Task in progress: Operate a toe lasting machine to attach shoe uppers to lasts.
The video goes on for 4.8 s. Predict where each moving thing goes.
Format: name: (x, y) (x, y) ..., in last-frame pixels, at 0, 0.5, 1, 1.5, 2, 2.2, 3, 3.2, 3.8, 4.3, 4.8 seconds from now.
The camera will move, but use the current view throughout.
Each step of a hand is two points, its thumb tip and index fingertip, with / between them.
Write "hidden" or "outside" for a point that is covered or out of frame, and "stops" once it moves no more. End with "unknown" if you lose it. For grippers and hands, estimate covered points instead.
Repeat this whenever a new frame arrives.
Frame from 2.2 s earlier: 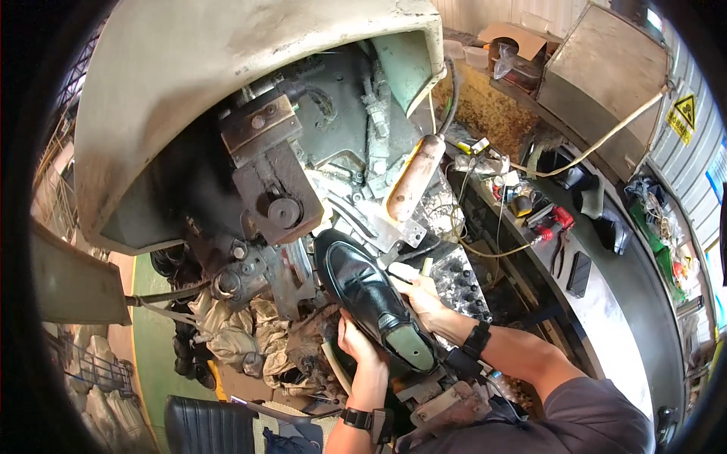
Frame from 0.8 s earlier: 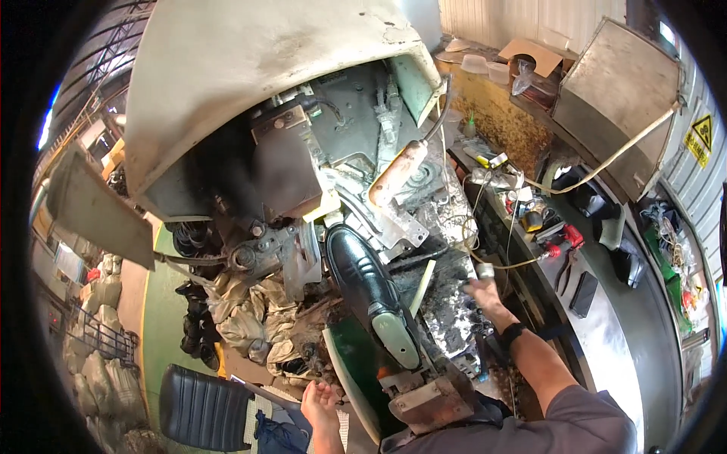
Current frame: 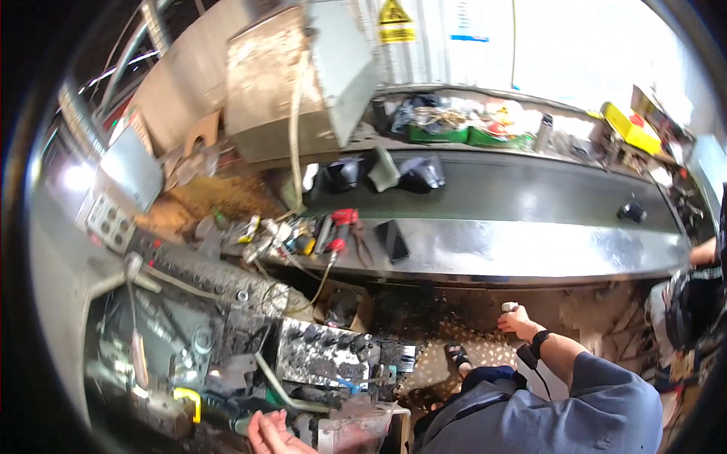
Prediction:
black leather shoe upper: (420, 174) (420, 174) (420, 174) (436, 179) (500, 259) (494, 254) (548, 257) (553, 254) (491, 261) (490, 267) (489, 271)
green shoe last: (384, 170) (384, 170) (384, 170) (384, 170) (393, 170) (392, 176) (499, 238) (500, 232) (507, 263) (512, 288) (516, 293)
left hand: (265, 421)/(262, 413) (447, 332)/(435, 324) (442, 242)/(440, 243) (446, 184)/(441, 180) (400, 186)/(379, 174) (406, 192)/(390, 178) (511, 291)/(524, 276) (516, 271)/(513, 271) (481, 221)/(478, 229) (464, 231)/(459, 236) (484, 238)/(468, 238)
right hand: (501, 317)/(500, 315) (519, 276)/(513, 282) (534, 268)/(530, 273) (545, 258)/(545, 261) (533, 259)/(540, 277) (531, 263)/(534, 270) (575, 271)/(577, 264) (576, 268)/(576, 259) (518, 314)/(510, 300) (514, 299)/(526, 265) (514, 309)/(520, 277)

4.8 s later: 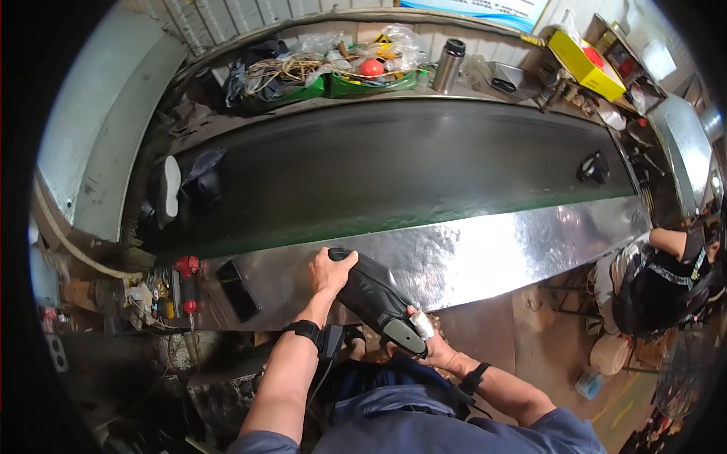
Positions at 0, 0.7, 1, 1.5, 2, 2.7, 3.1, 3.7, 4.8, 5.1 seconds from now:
black leather shoe upper: (369, 295) (266, 404) outside outside outside outside outside stops
green shoe last: (403, 336) outside outside outside outside outside outside stops
left hand: (355, 255)/(334, 254) (224, 341)/(223, 342) (173, 444)/(180, 439) outside outside outside outside outside (274, 451)/(268, 447) outside
right hand: (403, 354)/(408, 312) (310, 353)/(306, 324) (240, 419)/(231, 404) outside outside outside outside outside (203, 389)/(202, 368) (207, 386)/(205, 378)

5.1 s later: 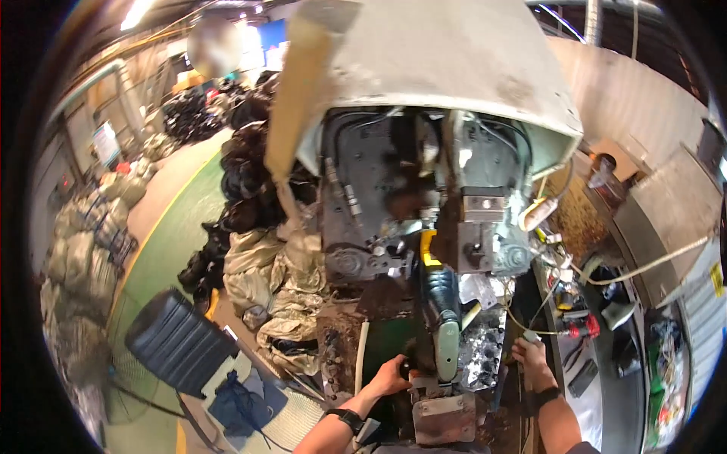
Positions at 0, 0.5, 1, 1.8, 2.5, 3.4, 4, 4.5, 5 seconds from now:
black leather shoe upper: (416, 365) (335, 403) (453, 368) hidden hidden hidden hidden hidden hidden
black leather shoe upper: (441, 295) (441, 295) (441, 295) (441, 295) (441, 295) (444, 296) (525, 408) outside hidden
green shoe last: (448, 348) (448, 348) (448, 348) (448, 348) (448, 348) (440, 336) (519, 447) outside hidden
left hand: (416, 381)/(409, 362) (323, 389)/(312, 367) (441, 337)/(446, 322) (536, 421)/(529, 406) (434, 419)/(433, 410) (371, 373)/(372, 367) (479, 370)/(472, 338) (555, 426)/(555, 420) (547, 410)/(543, 405)
right hand: (520, 340)/(522, 336) (498, 375)/(500, 358) outside/(553, 426) unknown

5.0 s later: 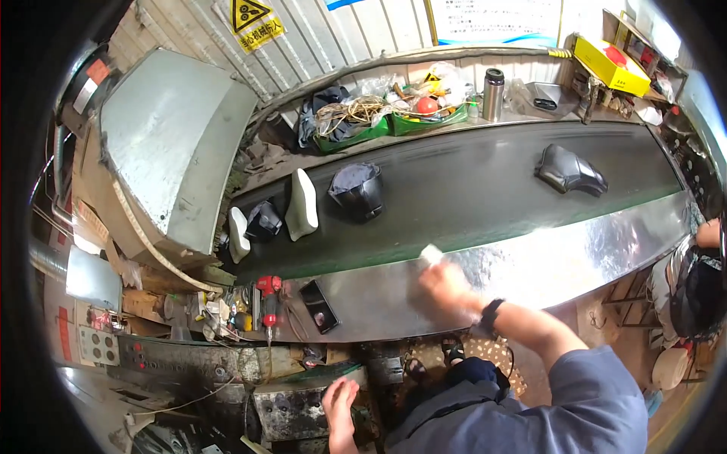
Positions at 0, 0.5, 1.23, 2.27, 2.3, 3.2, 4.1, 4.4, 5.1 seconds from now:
black leather shoe upper: (357, 191) (357, 191) (456, 253) (501, 267) (501, 271) (442, 313) (425, 335) (358, 391) outside
green shoe last: (301, 204) (301, 204) (321, 178) (422, 288) (420, 287) hidden (435, 398) outside outside
left hand: (345, 384)/(345, 378) (369, 255)/(358, 238) (345, 208)/(320, 191) (461, 344)/(469, 335) (462, 342)/(467, 334) (407, 266)/(406, 271) (379, 296)/(374, 297) (274, 392)/(273, 388) outside
right hand: (431, 275)/(432, 270) (509, 287)/(515, 267) (482, 262)/(493, 267) (550, 289)/(541, 283) (550, 292)/(542, 286) (469, 359)/(482, 318) (439, 325)/(447, 314) (343, 395)/(338, 373) outside

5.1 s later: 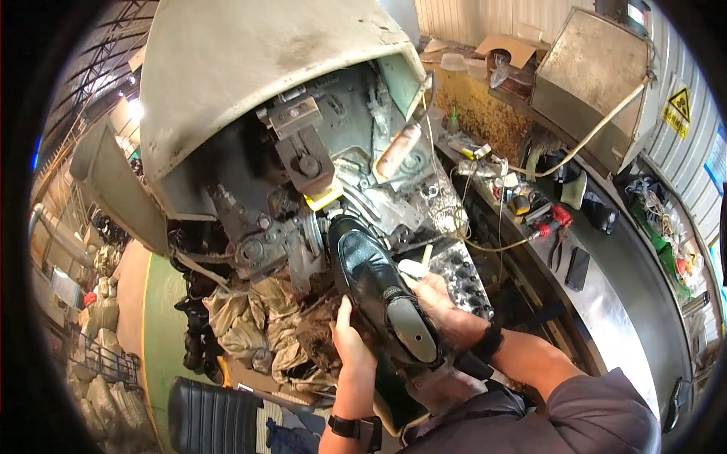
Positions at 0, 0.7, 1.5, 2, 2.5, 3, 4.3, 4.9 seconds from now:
left hand: (344, 296)/(358, 286) (345, 285)/(360, 281) (349, 287)/(361, 282) (346, 291)/(362, 289) (346, 285)/(360, 278) (310, 381)/(316, 380) (571, 357)/(574, 342) (583, 315)/(591, 312)
right hand: (398, 274)/(395, 269) (395, 261)/(396, 254) (395, 259)/(394, 253) (395, 258)/(396, 250) (395, 257)/(394, 254) (491, 262)/(489, 264) (606, 356)/(604, 360) (603, 396)/(611, 392)

